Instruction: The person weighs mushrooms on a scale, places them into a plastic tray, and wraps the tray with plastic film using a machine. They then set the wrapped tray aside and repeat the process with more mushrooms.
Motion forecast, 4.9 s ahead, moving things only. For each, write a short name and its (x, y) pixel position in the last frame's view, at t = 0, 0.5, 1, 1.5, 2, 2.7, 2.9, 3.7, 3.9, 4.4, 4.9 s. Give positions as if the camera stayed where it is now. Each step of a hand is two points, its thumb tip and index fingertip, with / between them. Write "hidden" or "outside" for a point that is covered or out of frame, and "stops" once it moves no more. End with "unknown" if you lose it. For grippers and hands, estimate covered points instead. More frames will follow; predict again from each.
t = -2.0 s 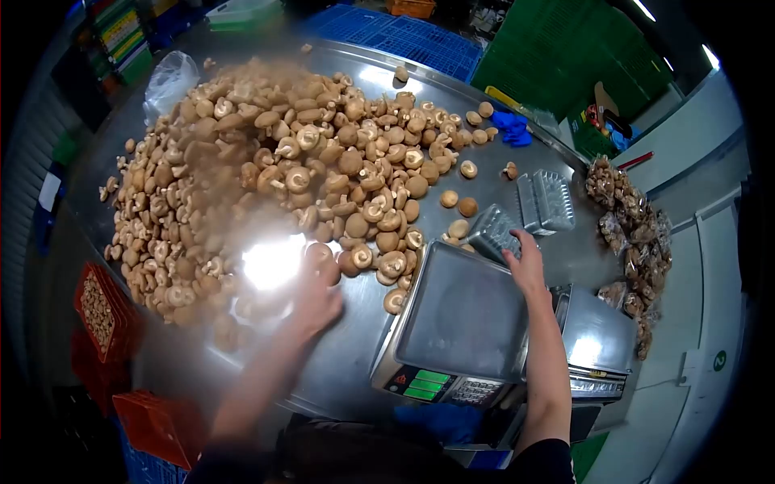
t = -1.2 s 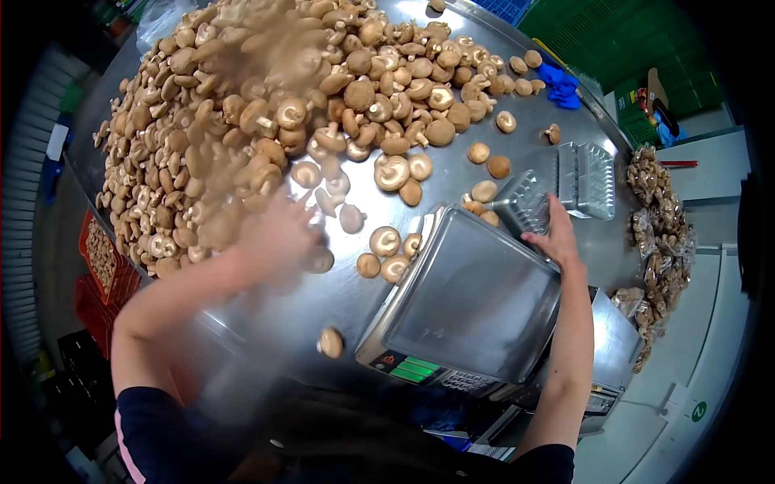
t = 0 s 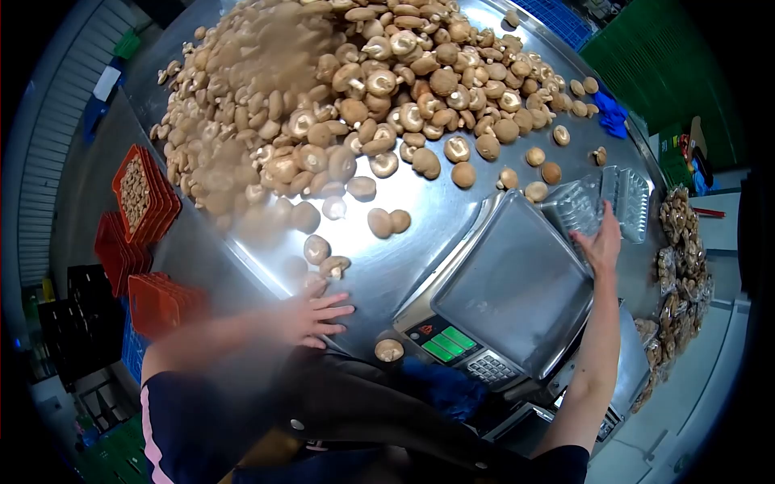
clear plastic tray: (574, 208) (388, 318) (337, 297) (327, 182) (344, 201) (502, 296) stops
left hand: (325, 345)/(343, 324) (319, 255)/(306, 203) (292, 300)/(300, 305) (286, 188)/(287, 178) (301, 206)/(300, 186) (465, 280)/(476, 248) (503, 312)/(521, 274) (404, 207)/(407, 178) (395, 212)/(397, 192) (370, 228)/(373, 215) (404, 261)/(410, 235)
right hand: (576, 234)/(607, 201) (403, 326)/(371, 293) (368, 302)/(372, 290) (358, 169)/(354, 166) (398, 209)/(397, 195) (525, 329)/(535, 320) (549, 321)/(566, 310) (539, 321)/(564, 300) (440, 304)/(448, 278) (375, 221)/(383, 206) (481, 324)/(509, 302)

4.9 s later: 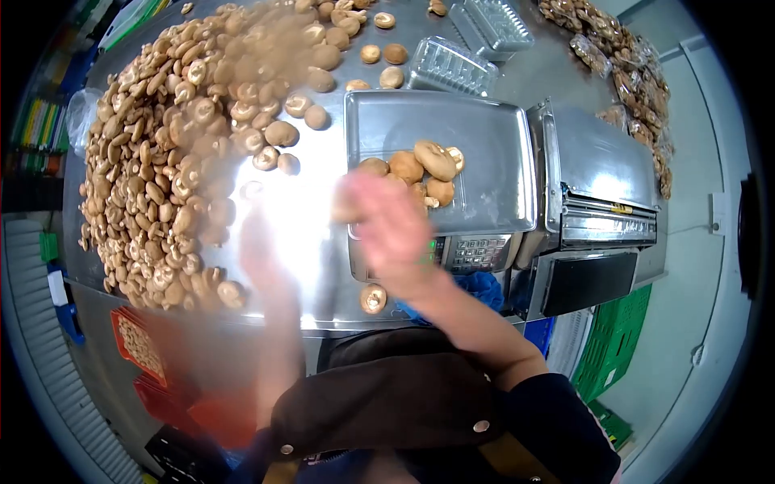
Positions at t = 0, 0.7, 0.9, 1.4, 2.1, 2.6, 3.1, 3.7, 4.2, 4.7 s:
round brown mushroom: (373, 298) (373, 298) (373, 298) (373, 298) (373, 298) (373, 298) (373, 298) (364, 280) (370, 230) (377, 176)
left hand: (272, 221)/(263, 199) (317, 227)/(307, 203) (311, 247)/(284, 214) (431, 222)/(426, 164) (428, 214)/(425, 162) (430, 200)/(421, 145) (369, 265)/(362, 234) (344, 269)/(350, 261) (340, 194)/(338, 179) (346, 174)/(334, 170)
right hand: (368, 219)/(355, 178) (452, 244)/(449, 222) (392, 317)/(384, 308) (434, 168)/(437, 130) (457, 183)/(450, 147) (453, 174)/(448, 146) (487, 177)/(489, 149) (461, 239)/(466, 212) (370, 216)/(361, 171) (473, 196)/(474, 170)

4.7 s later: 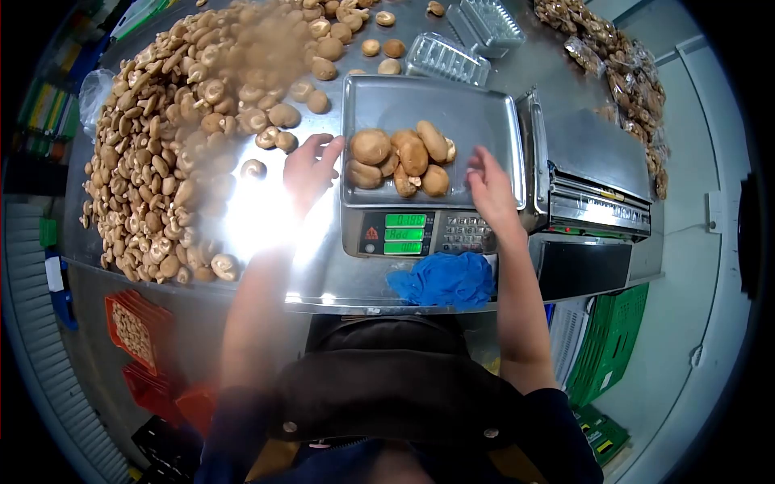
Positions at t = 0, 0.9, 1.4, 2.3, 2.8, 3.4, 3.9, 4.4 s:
clear plastic tray: (400, 165) (550, 170) (625, 167) (624, 166) (624, 166) (624, 172) (601, 258) (570, 309)
round brown mushroom: (369, 146) (500, 150) (617, 151) (619, 150) (619, 150) (617, 159) (595, 253) (562, 296)
clear plastic wrapping film: hidden hidden (587, 210) (587, 210) (593, 215) (593, 169) (572, 256) (551, 315)
left hand: (341, 141)/(331, 141) (485, 135)/(470, 141) (619, 146)/(593, 145) (595, 195)/(612, 194) (590, 217)/(594, 218) (625, 181)/(603, 141) (587, 273)/(579, 248) (531, 286)/(527, 310)
right hand: (461, 170)/(462, 147) (565, 179)/(566, 152) (635, 180)/(630, 165) (640, 220)/(640, 209) (654, 236)/(653, 231) (645, 175)/(641, 162) (627, 254)/(626, 252) (613, 289)/(610, 305)

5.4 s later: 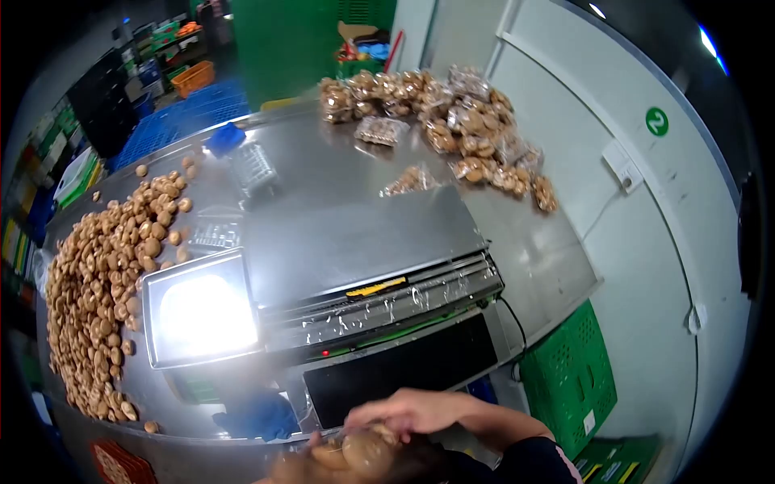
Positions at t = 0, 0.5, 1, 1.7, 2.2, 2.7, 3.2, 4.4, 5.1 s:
clear plastic tray: (351, 457) (382, 137) hidden hidden hidden hidden hidden hidden hidden
clear plastic wrapping film: (351, 457) (401, 133) hidden hidden hidden hidden hidden hidden hidden
left hand: (340, 427)/(351, 422) (204, 413)/(209, 407) (135, 393)/(119, 384) (96, 199)/(98, 199) (126, 206)/(128, 212) (107, 283)/(113, 278) (87, 323)/(87, 310) (93, 330)/(85, 309) (94, 334)/(85, 309)
right hand: (381, 429)/(348, 415) (427, 175)/(408, 166) (172, 279)/(178, 279) (139, 172)/(147, 165) (128, 201)/(136, 193) (104, 279)/(118, 257) (111, 270)/(107, 253) (104, 271)/(110, 259) (161, 247)/(175, 231)

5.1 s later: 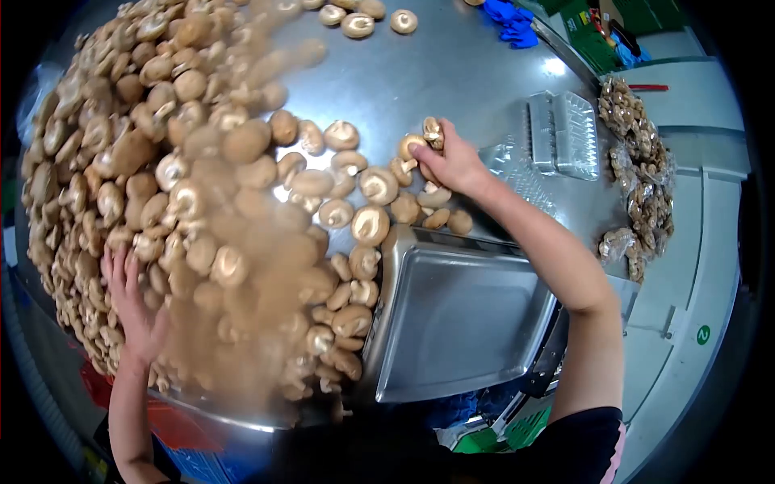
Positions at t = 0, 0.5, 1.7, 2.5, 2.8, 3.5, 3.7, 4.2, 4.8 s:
clear plastic tray: (521, 179) (521, 179) (473, 172) (448, 385) (354, 461) (279, 383) (269, 372) (292, 416) (482, 367)
left hand: (154, 298)/(135, 253) (226, 432)/(191, 400) (313, 418)/(320, 409) (318, 456)/(295, 446) (322, 463)/(326, 464) (245, 388)/(247, 382) (235, 378)/(237, 372) (248, 425)/(253, 418) (442, 383)/(439, 368)
right hand: (409, 151)/(433, 127) (476, 189)/(497, 129) (482, 222)/(506, 156) (448, 457)/(459, 366) (380, 445)/(347, 449) (322, 381)/(319, 366) (315, 371)/(308, 360) (344, 416)/(353, 383) (512, 371)/(526, 356)

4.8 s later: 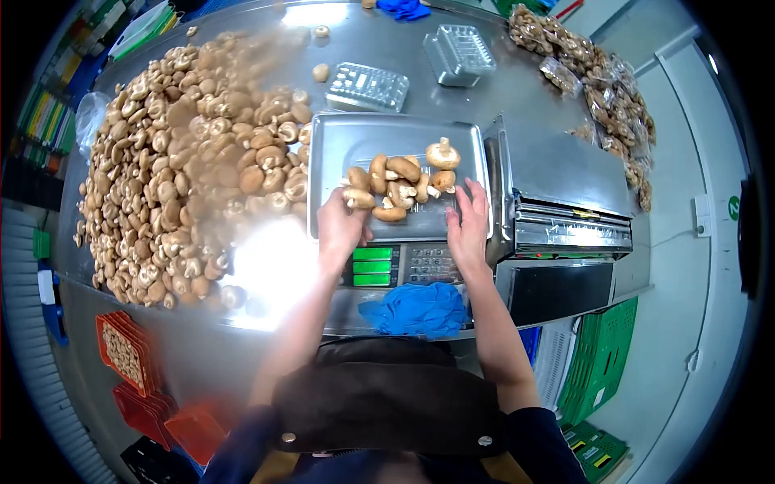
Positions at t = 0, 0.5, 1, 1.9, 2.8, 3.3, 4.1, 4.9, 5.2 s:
clear plastic tray: (400, 191) (404, 197) (404, 197) (404, 197) (404, 197) (404, 197) (404, 197) (422, 194) (547, 182)
long-stemmed brown mushroom: (442, 154) (444, 159) (455, 136) hidden hidden hidden hidden hidden hidden
brown mushroom cap: hidden (428, 149) (428, 149) (428, 149) (412, 186) (420, 185) (420, 185) (426, 180) (546, 168)
left hand: (363, 209)/(359, 197) (352, 225)/(333, 196) (401, 226)/(387, 168) (416, 195)/(398, 167) (413, 224)/(401, 168) (206, 310)/(200, 309) (276, 273)/(267, 264) (357, 213)/(354, 190) (497, 199)/(491, 173)
right hand: (452, 211)/(457, 189) (461, 207)/(469, 186) (447, 152)/(448, 137) (427, 187)/(431, 160) (414, 203)/(414, 168) (403, 307)/(397, 300) (418, 287)/(417, 276) (462, 213)/(463, 186) (573, 206)/(574, 175)

